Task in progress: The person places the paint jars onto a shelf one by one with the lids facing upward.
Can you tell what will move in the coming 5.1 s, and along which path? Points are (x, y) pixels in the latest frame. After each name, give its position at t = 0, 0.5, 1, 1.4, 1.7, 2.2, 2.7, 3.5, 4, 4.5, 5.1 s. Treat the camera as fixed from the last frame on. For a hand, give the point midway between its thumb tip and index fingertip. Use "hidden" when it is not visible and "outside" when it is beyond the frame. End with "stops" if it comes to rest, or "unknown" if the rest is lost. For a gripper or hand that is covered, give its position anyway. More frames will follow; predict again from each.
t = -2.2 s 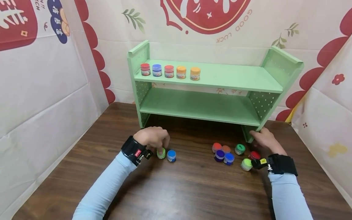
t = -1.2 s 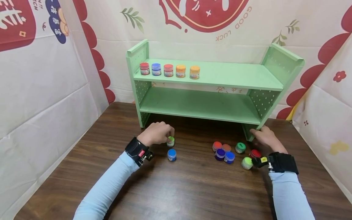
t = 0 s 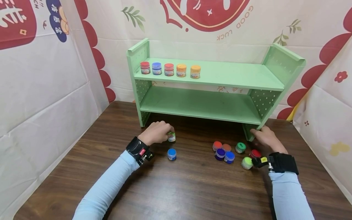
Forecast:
lime green paint jar: (172, 137) (172, 136) (182, 123) (205, 95) (209, 78) (211, 74) stops
left hand: (179, 134) (179, 134) (189, 122) (211, 93) (216, 77) (216, 72) (217, 69) (215, 105) (196, 123) (184, 143) (180, 152)

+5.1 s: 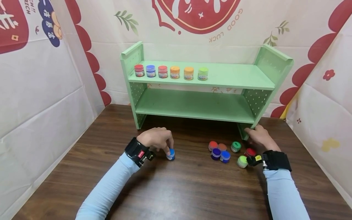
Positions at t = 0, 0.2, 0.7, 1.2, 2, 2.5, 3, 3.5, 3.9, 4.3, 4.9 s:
sky blue paint jar: (171, 155) (173, 149) (175, 147) (175, 146) (175, 144) (179, 136) (200, 107) (217, 80) (218, 77) (218, 75) (217, 74)
left hand: (176, 152) (179, 149) (179, 145) (183, 148) (182, 143) (187, 135) (207, 106) (224, 77) (225, 75) (225, 70) (229, 98)

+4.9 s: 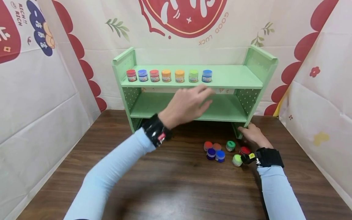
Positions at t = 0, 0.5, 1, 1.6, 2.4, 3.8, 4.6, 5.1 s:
dark green paint jar: (230, 146) (230, 146) (230, 146) (230, 146) (230, 145) (226, 141) (232, 112) (232, 106)
left hand: (218, 98) (180, 117) (126, 97) (135, 100) (138, 110) (138, 111) (138, 110) (138, 107)
right hand: (245, 127) (246, 130) (248, 127) (240, 128) (233, 139) (230, 139) (235, 112) (235, 105)

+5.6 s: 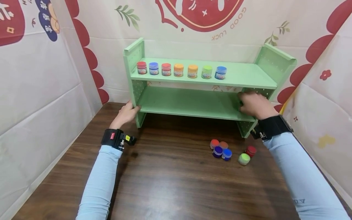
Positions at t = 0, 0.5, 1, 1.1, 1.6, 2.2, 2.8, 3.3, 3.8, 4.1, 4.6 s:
bright red paint jar: (215, 144) (215, 144) (215, 144) (215, 144) (213, 144) (213, 143) (213, 141) (213, 140) (214, 137) (215, 131) (235, 111)
right hand: (247, 105) (228, 128) (219, 136) (218, 137) (216, 140) (217, 141) (214, 140) (215, 140) (216, 135) (220, 130) (240, 111)

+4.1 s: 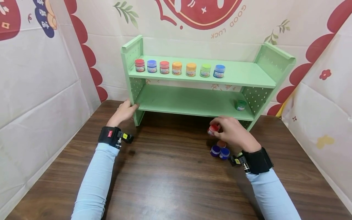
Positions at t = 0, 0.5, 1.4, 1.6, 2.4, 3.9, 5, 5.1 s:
bright red paint jar: (213, 130) (234, 110) (228, 102) stops
right hand: (218, 129) (239, 110) (233, 101) (233, 101) (220, 122) (221, 148) (216, 146) (215, 146)

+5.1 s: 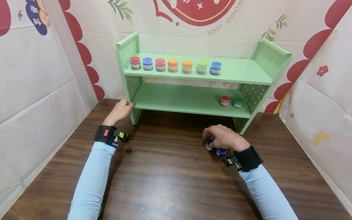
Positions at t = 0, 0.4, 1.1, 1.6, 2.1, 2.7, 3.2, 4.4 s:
dark purple paint jar: (210, 145) (208, 144) (207, 143) (204, 142) (204, 136) (211, 107) (211, 100) (209, 99)
right hand: (212, 144) (211, 143) (210, 144) (208, 138) (209, 134) (216, 104) (214, 97) (214, 96)

